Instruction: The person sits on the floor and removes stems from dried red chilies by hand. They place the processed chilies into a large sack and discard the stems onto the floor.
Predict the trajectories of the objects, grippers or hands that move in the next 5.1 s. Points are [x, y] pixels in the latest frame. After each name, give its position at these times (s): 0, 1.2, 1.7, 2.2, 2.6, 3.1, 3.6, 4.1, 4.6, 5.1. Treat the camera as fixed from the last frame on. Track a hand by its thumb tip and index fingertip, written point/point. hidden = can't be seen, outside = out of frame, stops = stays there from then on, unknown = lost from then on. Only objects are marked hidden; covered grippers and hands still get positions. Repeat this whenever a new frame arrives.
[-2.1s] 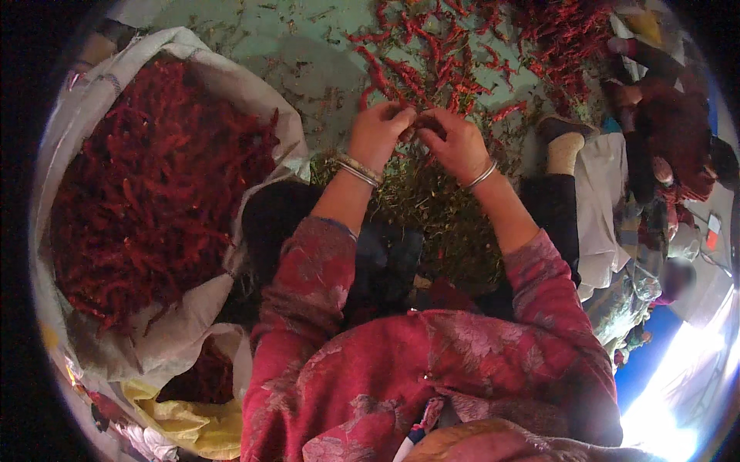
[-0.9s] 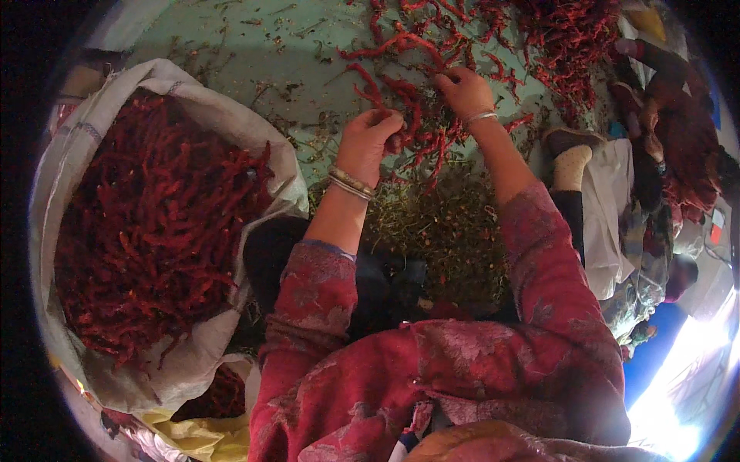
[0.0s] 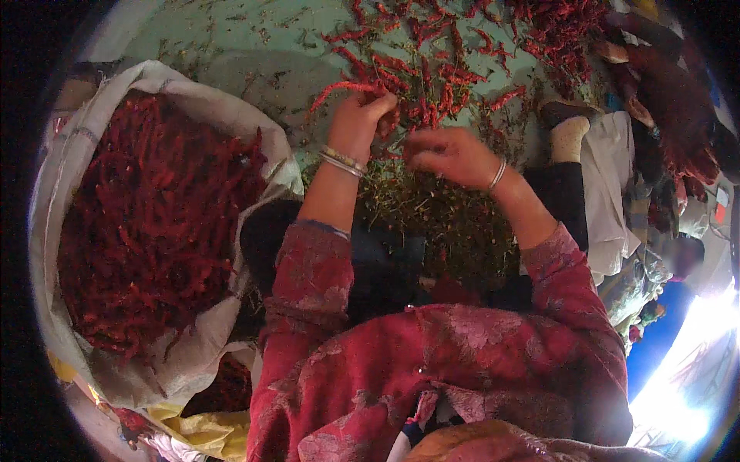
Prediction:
bunch of dried red chilies: [372, 98] [379, 100] [366, 106] [377, 108] [380, 110] [385, 119] [378, 109] [369, 123] [420, 283] [457, 337]
long curved dried red chili: [345, 85] [354, 81] [344, 86] [367, 85] [370, 88] [375, 96] [370, 95] hidden hidden hidden
handful of loose dried red chilies: [416, 21] [416, 21] [416, 21] [394, 2] [406, 88] stops
wrinkled dried red chili: hidden hidden hidden hidden hidden [439, 25] [458, 52] [417, 131] [432, 278] [464, 320]
left hand: [392, 96]/[392, 100] [398, 100]/[394, 103] [391, 105]/[388, 108] [409, 120]/[406, 129] [414, 122]/[410, 128] [420, 132]/[415, 136] [416, 119]/[413, 123] [411, 137]/[406, 130] [429, 288]/[431, 295] [460, 340]/[459, 346]
right hand: [419, 154]/[414, 147] [412, 126]/[411, 126] [426, 91]/[423, 77] outside [465, 30]/[473, 17] [457, 37]/[457, 29] [471, 69]/[465, 59] [437, 147]/[433, 142] [467, 288]/[473, 274] [480, 322]/[479, 309]

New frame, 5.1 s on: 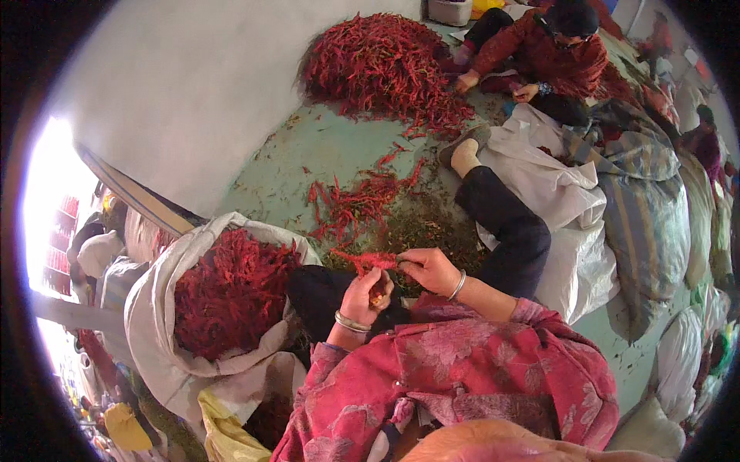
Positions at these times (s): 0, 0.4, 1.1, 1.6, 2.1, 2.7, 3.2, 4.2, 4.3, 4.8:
bunch of dried red chilies: [370, 267] [377, 270] [367, 276] [370, 271] [345, 265] [328, 265] [346, 262] [338, 259] [340, 253] [344, 265]
wrinkled dried red chili: [375, 260] [378, 262] [389, 271] [374, 259] hidden hidden hidden hidden hidden hidden
left hand: [376, 271]/[384, 280] [393, 275]/[390, 272] [377, 276]/[382, 279] [393, 278]/[398, 279] [359, 271]/[361, 272] [342, 264]/[345, 268] [357, 260]/[364, 262] [349, 256]/[353, 260] [348, 250]/[353, 255] [360, 262]/[365, 264]
right hand: [402, 269]/[397, 261] [407, 280]/[411, 277] [417, 268]/[418, 286] [407, 287]/[411, 295] [410, 241]/[405, 235] [367, 205]/[365, 199] [393, 194]/[391, 194] [399, 255]/[394, 251] [401, 237]/[397, 232] [405, 234]/[403, 232]

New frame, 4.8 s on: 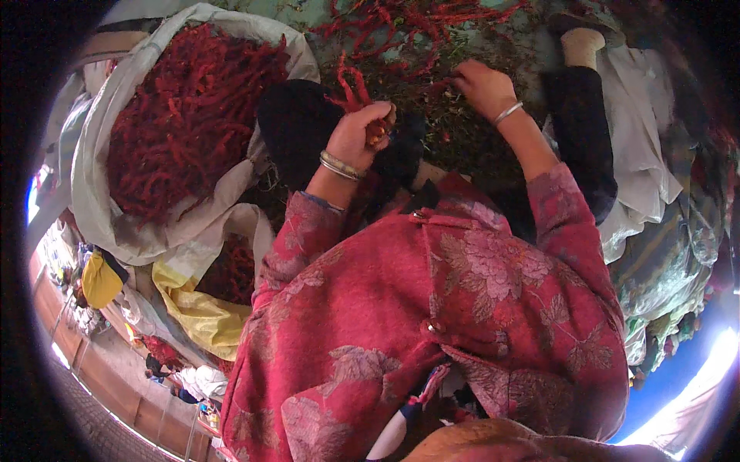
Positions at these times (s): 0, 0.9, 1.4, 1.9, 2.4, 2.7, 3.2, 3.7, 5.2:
bunch of dried red chilies: [356, 99] [357, 105] [361, 99] [373, 101] [350, 90] [345, 88] [367, 93] [372, 98] [399, 94]
slender dried red chili: hidden [432, 57] [419, 52] [380, 99] hidden hidden hidden hidden hidden
left hand: [384, 104]/[390, 109] [379, 106]/[385, 116] [385, 108]/[393, 106] [399, 114]/[398, 118] [359, 100]/[366, 99] [358, 97]/[364, 103] [379, 95]/[389, 104] [385, 98]/[391, 101] [416, 104]/[424, 109]
right hand: [461, 80]/[460, 74] [436, 115]/[434, 112] [440, 64]/[441, 59] [420, 135]/[426, 129] [426, 46]/[425, 40] [391, 7]/[398, 1] [407, 59]/[407, 48] [414, 112]/[410, 107] [442, 108]/[437, 98]

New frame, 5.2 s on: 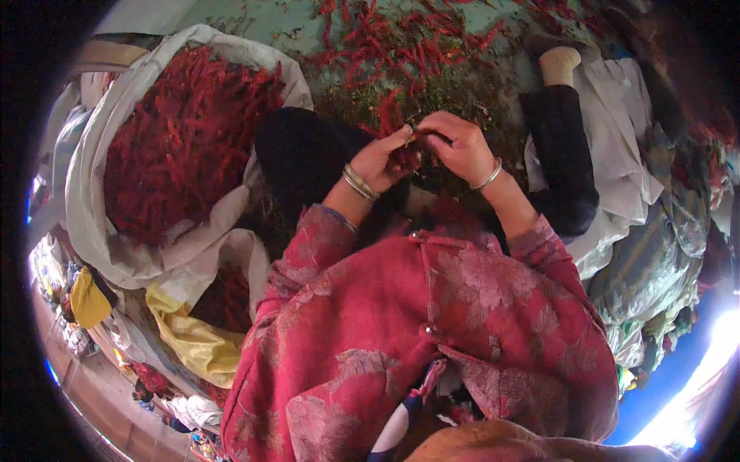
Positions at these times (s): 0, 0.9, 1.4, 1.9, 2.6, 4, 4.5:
bunch of dried red chilies: [390, 122] [371, 117] [361, 115] [366, 115] [353, 109] [324, 25] [346, 38]
thick dried red chili: [489, 36] [489, 36] [491, 32] [462, 58] hidden hidden hidden
left hand: [406, 132]/[413, 136] [393, 131]/[398, 132] [374, 123]/[373, 116] [383, 122]/[386, 118] [371, 118]/[378, 118] [338, 35]/[334, 30] [368, 61]/[363, 46]
right hand: [430, 134]/[426, 125] [421, 193]/[420, 197] [476, 49]/[487, 56] [467, 78]/[466, 82] [398, 211]/[392, 209] [429, 69]/[437, 58] [457, 70]/[457, 71]

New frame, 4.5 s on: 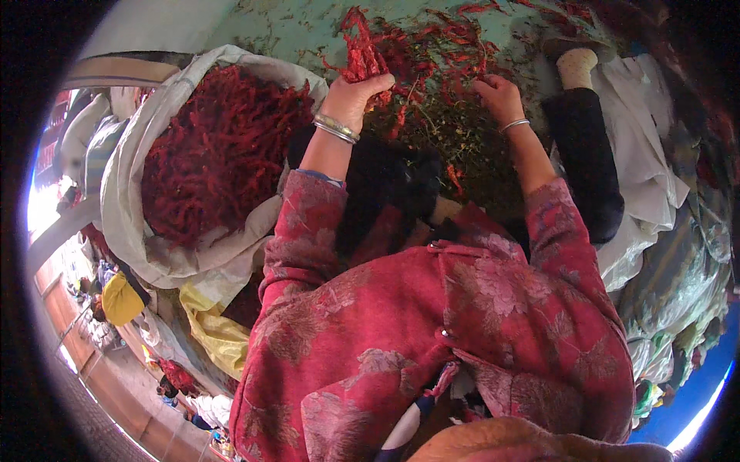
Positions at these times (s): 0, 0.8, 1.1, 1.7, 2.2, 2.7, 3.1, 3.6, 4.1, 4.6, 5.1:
bunch of dried red chilies: [364, 58] [368, 93] [363, 106] [385, 108] [404, 139] [324, 156] hidden hidden hidden hidden hidden
small dried red chili: hidden [443, 127] [459, 193] [424, 142] hidden hidden hidden hidden hidden hidden hidden
short dried red chili: hidden hidden hidden hidden hidden hidden [401, 152] [401, 148] [400, 144] [426, 207] [442, 221]
left hand: [386, 78]/[381, 65] [397, 111]/[396, 96] [380, 114]/[386, 113] [404, 126]/[411, 118] [429, 164]/[436, 151] [340, 200]/[336, 181] [185, 176]/[157, 174] [407, 148]/[401, 139] [414, 148]/[411, 144] [430, 182]/[439, 181] [440, 217]/[441, 225]
right hand: [475, 82]/[476, 82] [435, 143]/[436, 137] [428, 204]/[424, 203] [437, 145]/[431, 157] [447, 145]/[445, 137] [487, 107]/[491, 105] [477, 122]/[479, 121] [462, 137]/[468, 133] [464, 139]/[469, 136] [439, 179]/[436, 171] [462, 190]/[452, 195]

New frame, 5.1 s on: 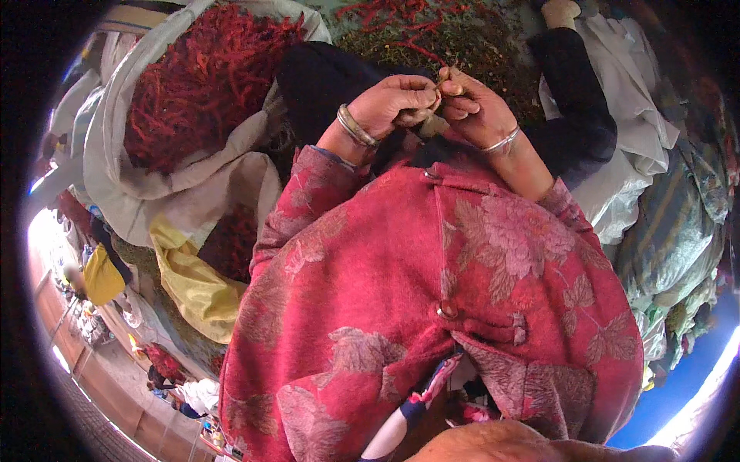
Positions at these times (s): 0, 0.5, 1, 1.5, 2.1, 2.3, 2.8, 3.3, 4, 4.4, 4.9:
short dried red chili: [437, 95] [444, 102] [443, 114] hidden hidden hidden hidden hidden hidden hidden hidden
long straight dried red chili: hidden hidden hidden hidden hidden hidden hidden [378, 32] [405, 49] [403, 39] [398, 46]
curved dried red chili: hidden hidden hidden hidden [421, 28] [421, 28] [421, 28] [421, 32] [409, 18] [405, 13] [409, 18]
left hand: [435, 92]/[436, 103] [441, 101]/[443, 110] [444, 110]/[446, 124] [433, 93]/[441, 101] [437, 112]/[435, 107] [434, 120]/[431, 132] [382, 26]/[379, 26] outside [424, 2]/[425, 11] outside/[420, 1] [420, 5]/[426, 11]
right hand: [456, 72]/[446, 75] [450, 82]/[440, 83] [456, 75]/[458, 74] [451, 67]/[455, 66] [448, 103]/[447, 110] [446, 114]/[445, 126] [485, 56]/[483, 62] [448, 31]/[443, 25] [445, 5]/[444, 0] outside [432, 2]/[430, 1]

